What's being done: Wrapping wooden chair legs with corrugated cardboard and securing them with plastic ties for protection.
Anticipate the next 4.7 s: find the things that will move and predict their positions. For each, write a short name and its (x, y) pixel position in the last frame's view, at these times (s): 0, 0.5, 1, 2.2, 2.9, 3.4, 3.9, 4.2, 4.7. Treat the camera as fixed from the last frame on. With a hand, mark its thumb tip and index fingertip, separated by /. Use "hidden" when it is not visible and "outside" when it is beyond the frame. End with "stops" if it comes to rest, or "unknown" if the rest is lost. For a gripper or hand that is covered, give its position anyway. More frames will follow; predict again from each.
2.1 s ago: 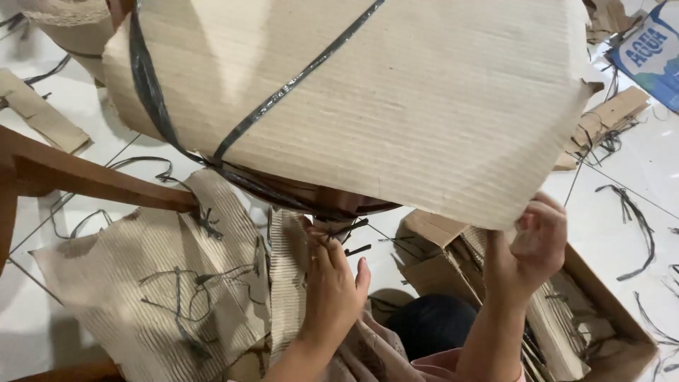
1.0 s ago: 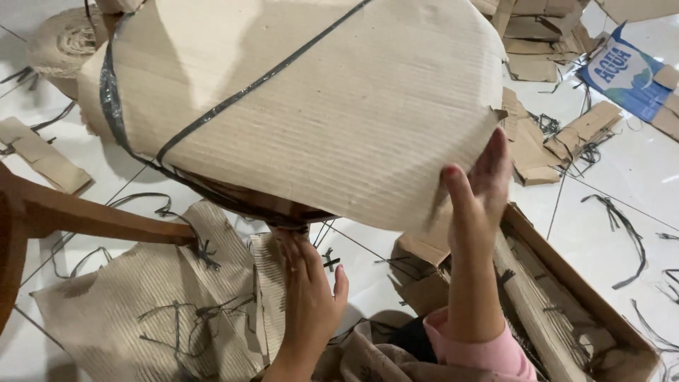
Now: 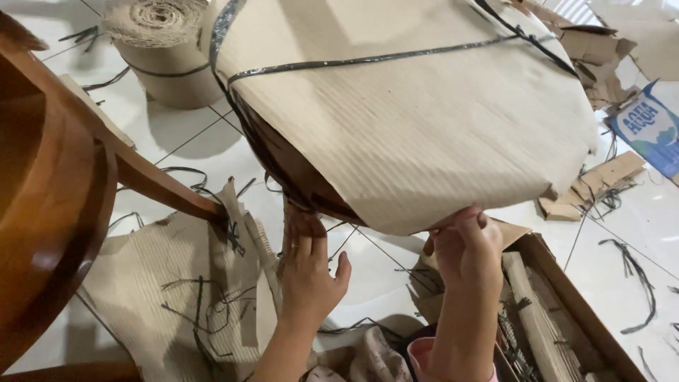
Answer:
wooden chair with cardboard-covered seat: (398, 106) (459, 119) (435, 126) (376, 104) (299, 109) (296, 129) stops
corrugated cardboard strip: (264, 260) (264, 260) (270, 239) (295, 238) (298, 243) (301, 235) (347, 240) (316, 236) (318, 223)
left hand: (341, 254)/(314, 217) (331, 242)/(307, 187) (294, 270)/(277, 239) (322, 293)/(306, 272) (328, 299)/(321, 302) (349, 314)/(349, 314) (300, 277)/(293, 244) (314, 255)/(309, 245) (312, 246)/(294, 226)
right hand: (475, 209)/(450, 214) (430, 205)/(434, 210) (394, 190)/(415, 198) (372, 223)/(382, 228) (309, 238)/(325, 214) (326, 271)/(318, 259) (333, 255)/(342, 249) (325, 258)/(331, 245) (340, 237)/(355, 218)

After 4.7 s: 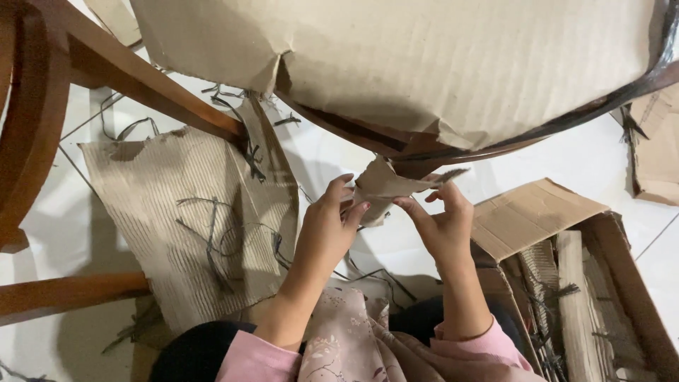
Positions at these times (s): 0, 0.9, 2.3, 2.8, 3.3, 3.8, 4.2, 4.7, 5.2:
corrugated cardboard strip: (390, 186) (400, 188) (400, 188) (408, 194) (382, 186) (384, 185) (401, 182) (386, 185) (391, 185)
black plastic tie: (361, 277) (346, 216) (405, 206) (428, 210) (408, 233) (411, 228) (353, 183) (396, 192) (410, 196)
left hand: (366, 206)/(348, 177) (320, 229)/(321, 215) (351, 234)/(354, 227) (388, 214)/(391, 201) (361, 185)/(363, 168) (363, 170)/(364, 145) (383, 203)/(400, 211) (416, 222)/(432, 206) (420, 236)/(430, 225)
right hand: (398, 202)/(421, 184) (352, 253)/(372, 245) (469, 218)/(469, 209) (419, 211)/(460, 176) (371, 189)/(405, 173) (383, 195)/(408, 164) (411, 200)/(449, 160) (442, 218)/(446, 230) (450, 238)/(454, 230)

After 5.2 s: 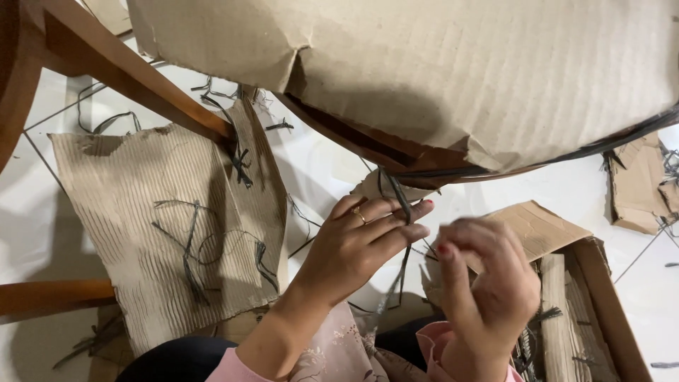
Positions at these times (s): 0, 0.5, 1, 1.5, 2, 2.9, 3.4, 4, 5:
corrugated cardboard strip: (387, 189) (382, 192) (379, 193) (383, 188) (390, 186) (386, 185) (368, 205) stops
black plastic tie: (401, 202) (419, 222) (413, 213) (398, 220) (416, 214) (404, 207) (402, 197) (399, 215) (403, 206)
left hand: (413, 240)/(423, 230) (405, 236)/(411, 228) (402, 233)/(413, 242) (388, 228)/(389, 233) (394, 218)/(398, 215) (397, 202)/(392, 201) (367, 205)/(372, 206) (405, 254)/(409, 257) (438, 267)/(442, 259)
right hand: (443, 242)/(446, 235) (436, 233)/(440, 223) (403, 208)/(414, 212) (403, 229)/(420, 234) (443, 221)/(435, 208) (441, 224)/(430, 236) (454, 222)/(450, 233) (422, 205)/(422, 209) (411, 210)/(411, 217)

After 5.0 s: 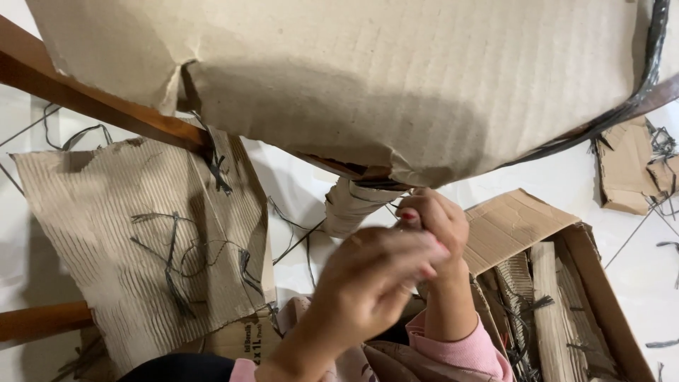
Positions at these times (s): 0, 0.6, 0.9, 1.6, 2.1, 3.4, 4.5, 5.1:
corrugated cardboard strip: (355, 204) (349, 190) (350, 188) (350, 189) stops
black plastic tie: (390, 205) (388, 219) (396, 216) (387, 213) (379, 203) (375, 209) (381, 191) (381, 191)
black plastic tie: (364, 315) (364, 315) (364, 315) (364, 315) (364, 315) (364, 315) (319, 259) (319, 275)
left hand: (428, 267)/(432, 259) (376, 206)/(386, 210) (379, 211)/(377, 209) (381, 213)/(380, 201) (380, 219)/(388, 207) (374, 220)/(366, 209) (341, 356)/(335, 345) (325, 260)/(325, 262)
right hand: (399, 208)/(400, 215) (399, 232)/(412, 218) (393, 274)/(424, 256) (390, 222)/(397, 215) (382, 205)/(384, 204) (382, 227)/(381, 215) (323, 261)/(335, 251) (336, 262)/(332, 257)

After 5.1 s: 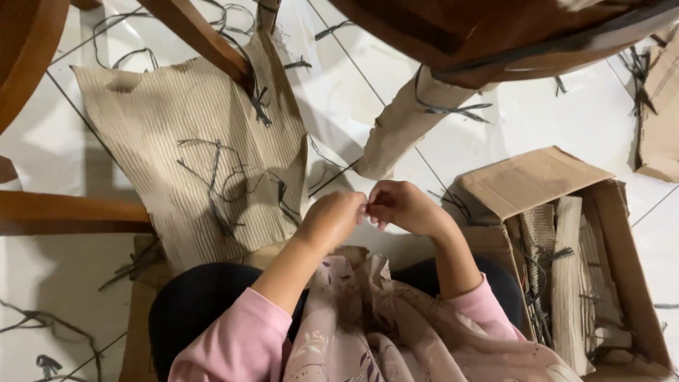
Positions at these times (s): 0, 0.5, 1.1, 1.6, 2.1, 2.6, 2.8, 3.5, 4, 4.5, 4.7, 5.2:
black plastic tie: (366, 212) (413, 158) (367, 143) (392, 165) (416, 164) (412, 163) (404, 164) (410, 163) (406, 164) (404, 159) (399, 157) (396, 159)
left hand: (361, 211)/(361, 213) (360, 180)/(359, 169) (350, 133)/(368, 130) (388, 168)/(385, 166) (410, 158)/(416, 159) (402, 160)/(408, 164) (402, 163)/(406, 170) (403, 171)/(401, 177) (387, 163)/(389, 173) (364, 148)/(368, 162) (361, 146)/(358, 155) (386, 160)/(393, 163)
right hand: (373, 212)/(370, 208) (470, 163)/(471, 165) (414, 149)/(410, 146) (433, 169)/(430, 167) (417, 189)/(407, 189) (424, 176)/(420, 164) (406, 172)/(405, 167) (407, 175)/(424, 160) (428, 165)/(420, 187) (421, 173)/(416, 184) (430, 159)/(420, 163) (427, 147)/(416, 157)

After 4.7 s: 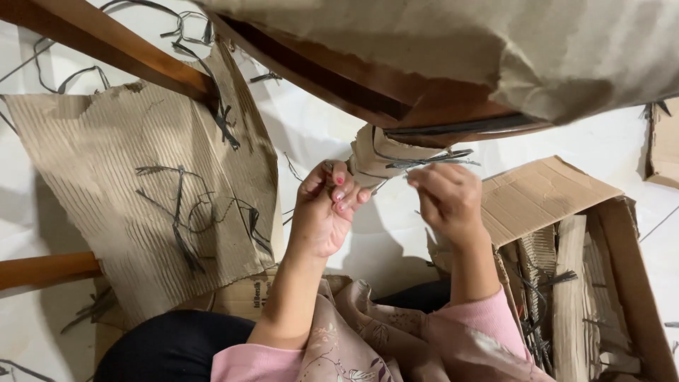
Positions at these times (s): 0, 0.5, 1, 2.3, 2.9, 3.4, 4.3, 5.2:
black plastic tie: (382, 184) (378, 186) (401, 178) (388, 196) (387, 188) (386, 185) (391, 191) (384, 181)
left hand: (340, 172)/(336, 184) (367, 189)/(376, 190) (387, 181)/(385, 185) (397, 194)/(387, 184) (387, 192)/(383, 187) (391, 197)/(384, 194) (381, 190)/(384, 188) (349, 202)/(350, 198)
right hand: (418, 179)/(407, 184) (414, 166)/(402, 179) (422, 191)/(417, 197) (392, 190)/(389, 185) (385, 196)/(391, 188) (389, 190)/(396, 181) (394, 195)/(403, 183) (433, 173)/(440, 165)

